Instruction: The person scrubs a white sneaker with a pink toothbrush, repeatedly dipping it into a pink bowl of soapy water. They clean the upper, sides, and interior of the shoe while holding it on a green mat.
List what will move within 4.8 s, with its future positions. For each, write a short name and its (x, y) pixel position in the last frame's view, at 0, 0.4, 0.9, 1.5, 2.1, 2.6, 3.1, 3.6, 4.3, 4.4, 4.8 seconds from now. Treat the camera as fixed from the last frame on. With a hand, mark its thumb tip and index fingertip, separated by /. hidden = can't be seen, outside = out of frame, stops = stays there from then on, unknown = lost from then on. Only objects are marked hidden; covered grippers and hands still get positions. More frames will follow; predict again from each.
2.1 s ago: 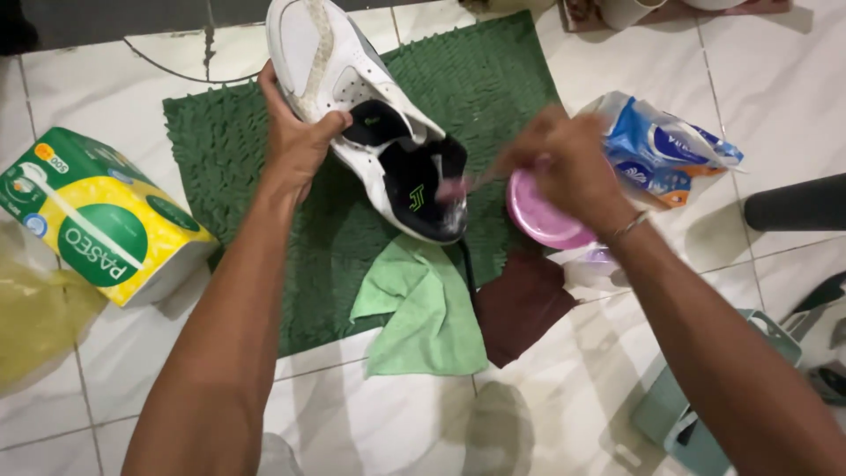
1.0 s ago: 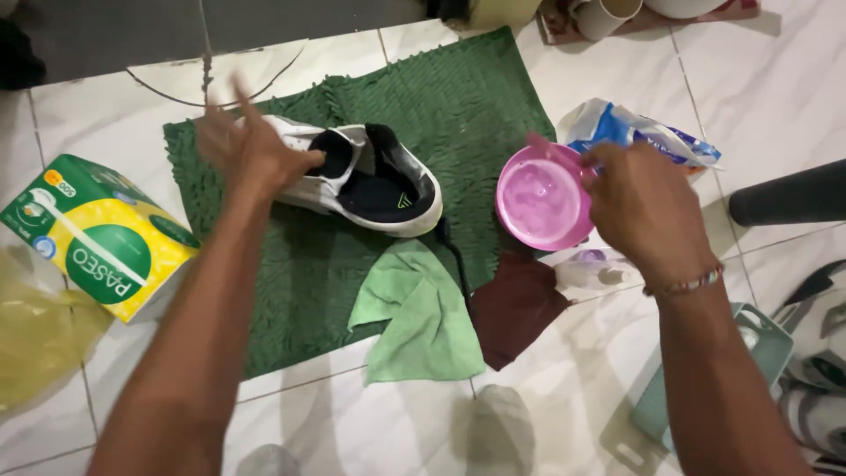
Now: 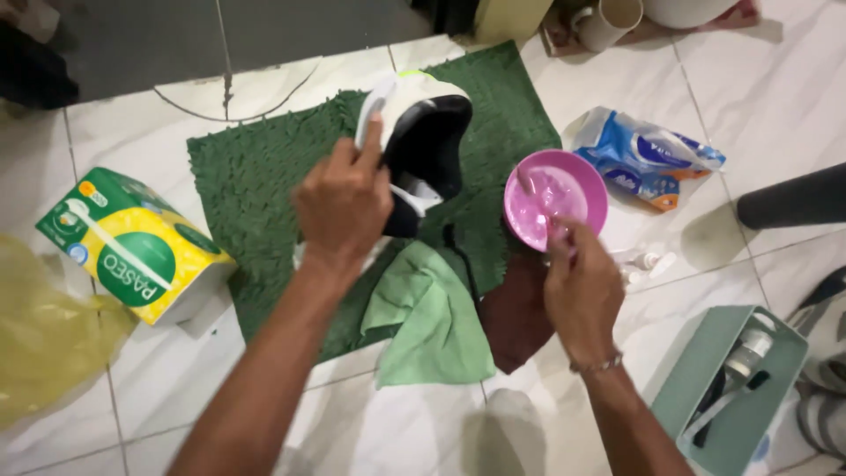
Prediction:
white sneaker with black lining: (390, 172) (405, 215) (409, 230) (405, 235) (401, 234) (350, 216) stops
pink toothbrush: (545, 212) (486, 133) (446, 157) (446, 156) (430, 156) (458, 173) (450, 182) (428, 220) (539, 235) (539, 235) (522, 228)
left hand: (374, 167)/(377, 120) (389, 177)/(376, 147) (386, 182)/(379, 175) (379, 184)/(371, 186) (376, 191)/(367, 186) (366, 177)/(369, 170) (373, 180)/(376, 182) (367, 176)/(367, 178) (364, 175)/(366, 170) stops
right hand: (550, 242)/(552, 225) (496, 161)/(495, 141) (475, 168)/(459, 148) (455, 169)/(447, 156) (461, 163)/(444, 150) (496, 184)/(481, 179) (456, 224)/(441, 215) (455, 243)/(438, 231) (546, 249)/(548, 231) (541, 254)/(544, 234) (528, 253)/(526, 229)

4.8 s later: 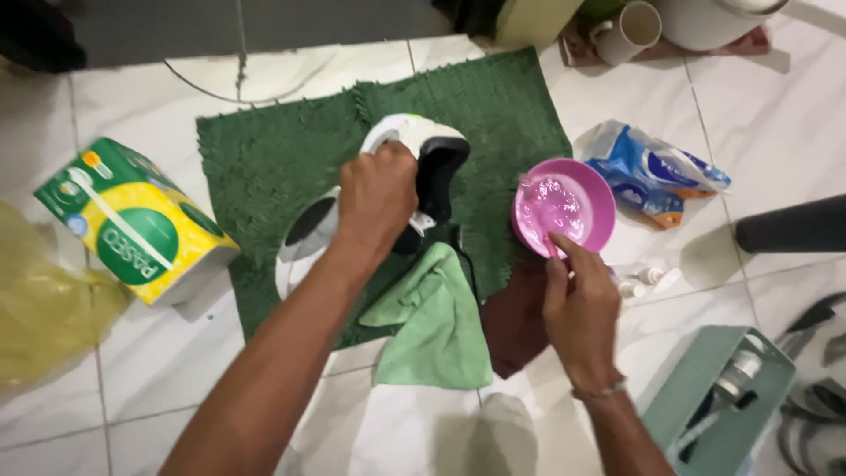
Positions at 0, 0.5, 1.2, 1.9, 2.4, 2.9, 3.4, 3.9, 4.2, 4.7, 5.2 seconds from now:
pink toothbrush: (545, 231) (450, 187) (449, 186) (429, 206) (423, 220) (428, 195) (432, 199) (439, 196) (426, 229) (556, 231) (557, 242)
right hand: (548, 257)/(548, 233) (444, 228)/(451, 214) (452, 207)/(451, 200) (446, 213)/(449, 212) (445, 224)/(443, 201) (451, 223)/(450, 210) (449, 227)/(450, 209) (452, 214)/(453, 213) (455, 229)/(449, 225) (563, 246)/(564, 248) (563, 277)/(564, 264)

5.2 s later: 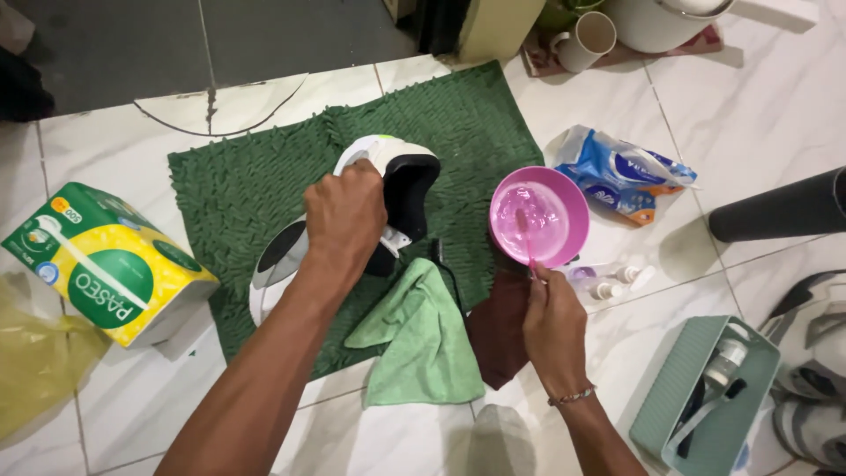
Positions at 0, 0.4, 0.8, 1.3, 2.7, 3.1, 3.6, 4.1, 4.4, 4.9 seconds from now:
pink toothbrush: (529, 249) (423, 203) (406, 247) (399, 243) (428, 208) (434, 213) (430, 200) (422, 226) (442, 189) (478, 211)
left hand: (362, 184)/(360, 183) (376, 196)/(376, 193) (378, 188)/(374, 186) (377, 183)/(369, 182) (363, 188)/(363, 187) (366, 186)/(365, 186) (372, 189)/(371, 188) (373, 181)/(372, 181) (370, 186)/(370, 186) (362, 182)/(365, 181)
right hand: (536, 282)/(538, 269) (449, 234)/(440, 208) (430, 250)/(425, 235) (415, 258)/(415, 239) (444, 249)/(432, 232) (455, 225)/(444, 214) (445, 227)/(444, 219) (452, 232)/(440, 219) (454, 226)/(442, 212) (497, 229)/(485, 224)

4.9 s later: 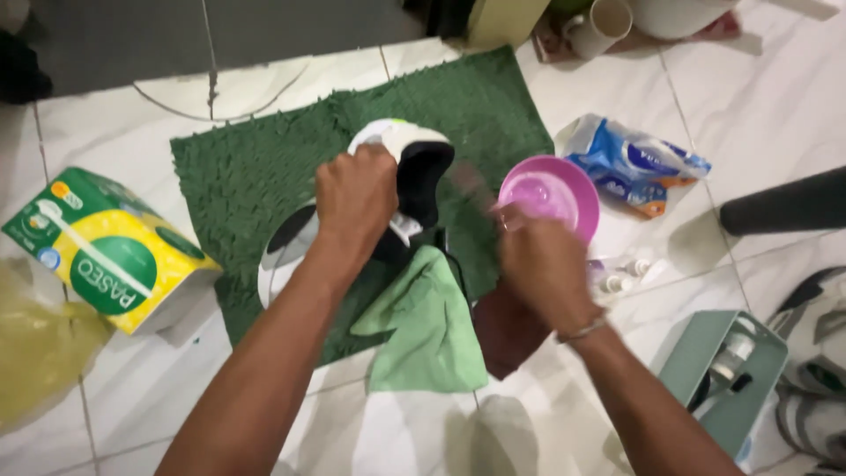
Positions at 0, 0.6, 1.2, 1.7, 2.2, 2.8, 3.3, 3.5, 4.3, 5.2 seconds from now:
white sneaker with black lining: (354, 208) (390, 210) (385, 212) (385, 212) (383, 209) (383, 213) (384, 210) (382, 212) (381, 209) (381, 197)
pink toothbrush: (489, 201) (545, 245) (459, 249) (462, 227) (468, 238) (489, 214) (488, 221) (482, 213) (498, 209) (456, 237)
left hand: (371, 169)/(374, 169) (413, 165)/(416, 168) (414, 174)/(419, 174) (416, 175)/(419, 175) (407, 171)/(413, 168) (406, 172)/(409, 174) (401, 168)/(403, 167) (404, 169)/(408, 169) (403, 166)/(400, 164) (393, 152)/(396, 141)
right hand: (508, 220)/(496, 214) (555, 277)/(556, 262) (502, 263)/(478, 242) (476, 232)/(481, 236) (506, 257)/(483, 237) (516, 241)/(498, 230) (518, 248)/(497, 231) (502, 231)/(500, 231) (519, 238)/(514, 242) (491, 266)/(485, 253)

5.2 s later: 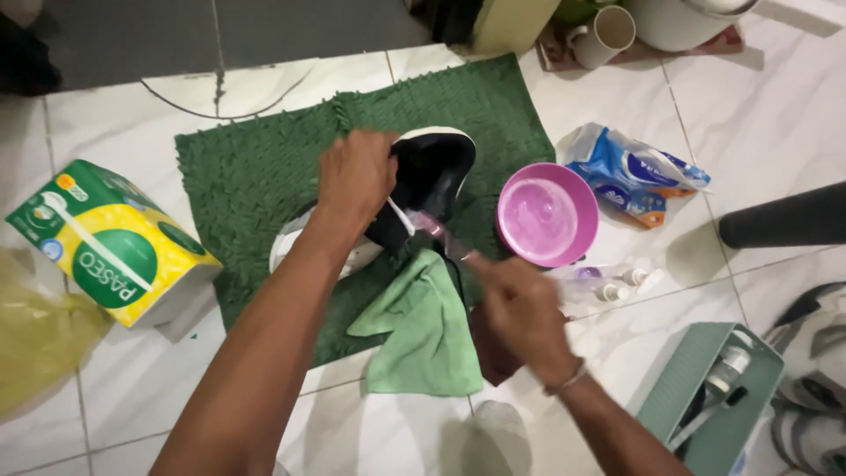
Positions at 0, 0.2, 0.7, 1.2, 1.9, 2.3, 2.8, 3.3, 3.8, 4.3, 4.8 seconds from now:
white sneaker with black lining: (378, 202) (377, 209) (385, 207) (377, 202) (374, 203) (376, 203) (376, 212) (374, 207) (407, 215) (402, 212) (358, 205)
pink toothbrush: (452, 243) (548, 205) (539, 246) (490, 229) (466, 215) (455, 224) (472, 217) (477, 198) (479, 174) (474, 173) (496, 179)
left hand: (391, 158)/(394, 147) (385, 160)/(393, 144) (398, 173)/(381, 136) (414, 227)/(408, 209) (414, 218)/(406, 210) (415, 222)/(405, 212) (412, 235)/(403, 224) (409, 222)/(410, 217) (419, 193)/(409, 187) (413, 191)/(404, 188) (377, 205)/(373, 197)
right hand: (486, 273)/(480, 260) (563, 249)/(562, 228) (544, 283)/(547, 263) (518, 251)/(520, 240) (486, 232)/(487, 224) (484, 218)/(486, 212) (500, 222)/(504, 209) (496, 211)/(496, 205) (492, 200)/(493, 193) (491, 186)/(492, 178) (517, 190)/(516, 182)

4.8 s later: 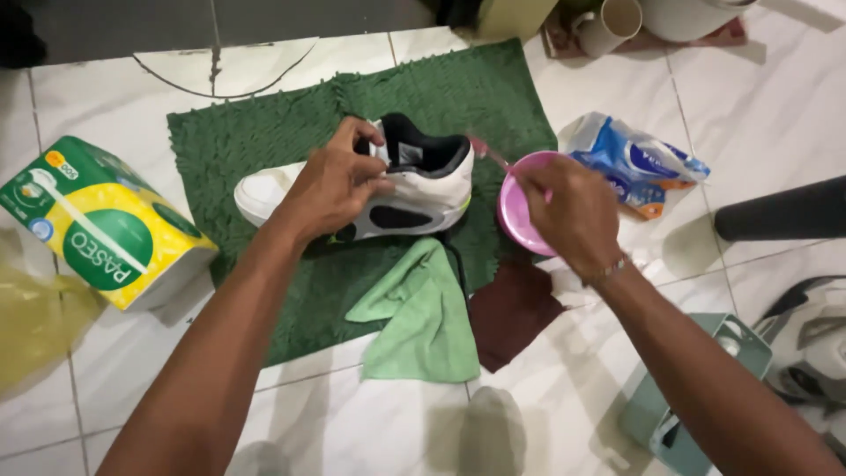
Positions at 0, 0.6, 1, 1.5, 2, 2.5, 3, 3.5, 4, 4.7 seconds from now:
pink toothbrush: (505, 165) (495, 170) (444, 198) (468, 191) (438, 197) (538, 225) (529, 245) (496, 171) (473, 194) (468, 189)
left hand: (383, 188)/(379, 181) (389, 188)/(385, 180) (385, 165)/(378, 159) (389, 163)/(382, 153) (393, 165)/(385, 145) (389, 166)/(394, 148) (396, 182)/(411, 161) (396, 171)/(406, 152) (392, 163)/(398, 145) (391, 171)/(399, 152)
right hand: (526, 177)/(525, 168) (504, 192)/(499, 190) (462, 218)/(466, 219) (476, 199)/(483, 205) (466, 215)/(469, 212) (544, 234)/(550, 233) (542, 262)/(543, 255) (510, 207)/(496, 193) (494, 218)/(492, 205) (501, 214)/(494, 194)

